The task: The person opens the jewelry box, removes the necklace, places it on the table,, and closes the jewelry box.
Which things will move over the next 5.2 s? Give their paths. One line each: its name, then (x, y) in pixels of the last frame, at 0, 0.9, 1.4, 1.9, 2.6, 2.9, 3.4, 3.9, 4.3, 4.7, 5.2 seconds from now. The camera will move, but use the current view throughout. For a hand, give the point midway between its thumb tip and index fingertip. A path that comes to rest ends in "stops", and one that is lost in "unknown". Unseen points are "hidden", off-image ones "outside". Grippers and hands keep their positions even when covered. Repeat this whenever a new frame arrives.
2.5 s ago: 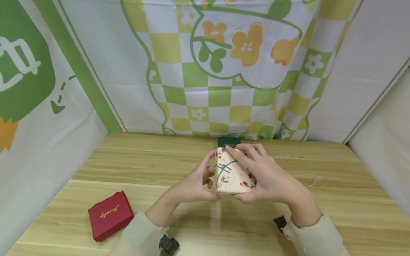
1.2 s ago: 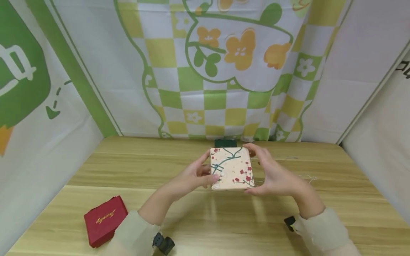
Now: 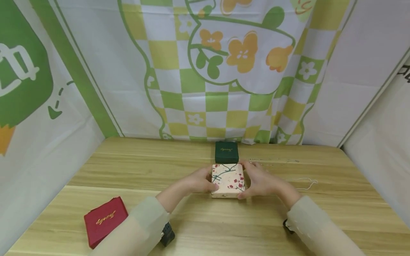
red box lid with gold lettering: (106, 219) (106, 219) (106, 219) (106, 219) (111, 218) (112, 218) (127, 207) (143, 199) (160, 189) (177, 176) (203, 170)
red jewelry box base: (101, 240) (101, 240) (101, 240) (101, 240) (117, 232) (117, 231) (131, 223) (146, 214) (163, 205) (181, 193) (205, 188)
left hand: (215, 177) (213, 172) (188, 173) (129, 187) (105, 214) (109, 216) (125, 208) (142, 199) (158, 189) (170, 174) (188, 170)
right hand: (232, 177) (233, 174) (220, 161) (184, 169) (131, 200) (128, 207) (134, 203) (146, 194) (163, 185) (183, 172) (209, 168)

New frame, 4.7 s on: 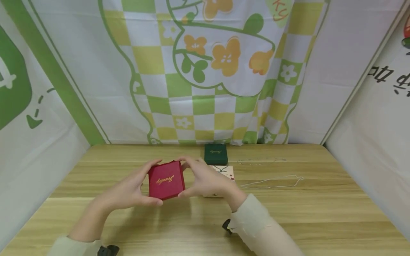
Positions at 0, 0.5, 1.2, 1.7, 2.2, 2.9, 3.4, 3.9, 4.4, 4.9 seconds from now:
red box lid with gold lettering: (166, 180) (192, 173) (218, 170) (221, 170) (222, 169) (225, 168) (226, 171) (226, 172) (231, 166) (234, 165)
red jewelry box base: (168, 196) (192, 190) (218, 187) (221, 188) (222, 188) (223, 188) (224, 191) (225, 193) (219, 190) (217, 187)
left hand: (159, 178) (177, 174) (200, 171) (202, 172) (202, 173) (206, 172) stops
right hand: (172, 176) (198, 170) (223, 169) (228, 169) (228, 169) (215, 170) (216, 173) (218, 175) (222, 171) (224, 168)

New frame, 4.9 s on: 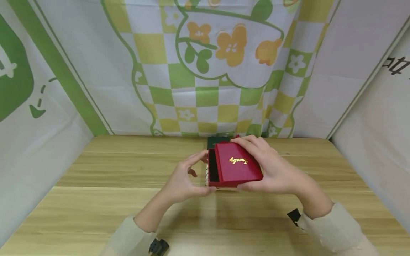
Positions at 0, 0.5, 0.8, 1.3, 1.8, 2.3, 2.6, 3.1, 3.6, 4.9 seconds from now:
red box lid with gold lettering: (238, 162) (275, 161) (293, 177) (303, 211) (318, 217) stops
red jewelry box base: (220, 182) (226, 170) (226, 169) (225, 167) (225, 168) (226, 170) (229, 172) (229, 173) (225, 173) (229, 181)
black foam insert: (213, 167) (226, 165) (226, 165) (225, 164) (225, 164) (226, 166) (229, 168) (228, 170) (225, 173) (230, 178)
silver butterfly necklace: hidden (229, 173) (229, 173) (227, 171) (228, 172) (228, 173) (231, 175) (231, 178) (228, 180) (234, 188)
left hand: (208, 167) (206, 167) (207, 167) (206, 166) (206, 166) (207, 167) (209, 169) (209, 169) (211, 171) (217, 178)
right hand: (227, 163) (261, 160) (282, 176) (294, 210) (310, 215) (277, 177) (241, 168) (226, 168) (224, 174) (235, 174)

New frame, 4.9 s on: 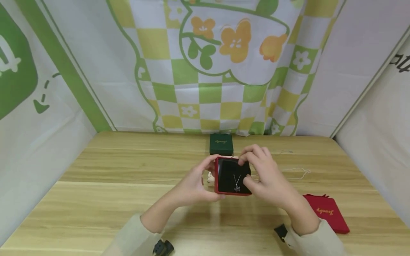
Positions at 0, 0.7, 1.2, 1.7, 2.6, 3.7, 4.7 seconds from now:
red jewelry box base: (232, 178) (231, 178) (233, 181) (233, 194) (229, 204) (223, 214) (223, 214)
black foam insert: (233, 176) (234, 175) (235, 175) (237, 172) (245, 165) (255, 158) (246, 171)
silver butterfly necklace: (237, 186) (236, 185) (238, 185) (240, 181) (247, 176) (256, 169) (248, 183)
left hand: (219, 175) (217, 175) (219, 177) (220, 185) (217, 200) (206, 212) (221, 168)
right hand: (238, 171) (235, 166) (236, 164) (240, 160) (248, 154) (261, 147) (250, 156)

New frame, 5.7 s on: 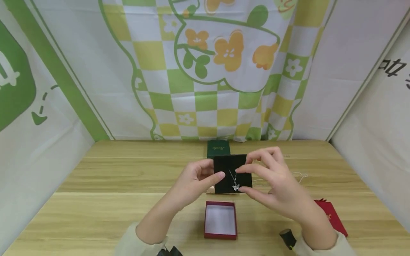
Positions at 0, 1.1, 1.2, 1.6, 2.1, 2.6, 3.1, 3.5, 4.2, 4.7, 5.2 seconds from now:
black foam insert: (232, 174) (226, 168) (226, 169) (225, 169) (226, 172) (226, 175) (225, 175) (223, 175) (220, 174) (217, 173) (215, 172)
silver butterfly necklace: (235, 183) (229, 174) (229, 175) (228, 175) (229, 171) (231, 168) (234, 164) (240, 159) (258, 146) (265, 140) (296, 152)
left hand: (218, 173) (216, 166) (216, 167) (215, 167) (214, 171) (214, 172) (212, 174) (211, 174) (208, 173) (206, 172) (203, 170)
right hand: (232, 178) (225, 181) (225, 183) (224, 182) (227, 173) (227, 165) (235, 158) (249, 147) (284, 126) (295, 118) (291, 132)

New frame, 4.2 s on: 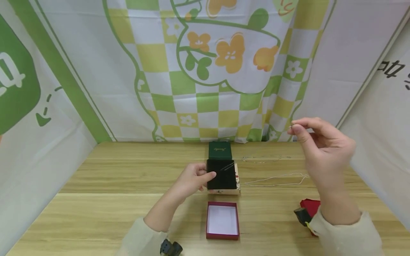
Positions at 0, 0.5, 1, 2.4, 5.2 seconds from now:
silver butterfly necklace: (259, 146) (266, 140) (297, 152) (283, 203) (296, 205)
left hand: (210, 174) (208, 172) (205, 171) (207, 177) (205, 182)
right hand: (285, 126) (296, 117) (292, 131) (291, 180) (320, 187)

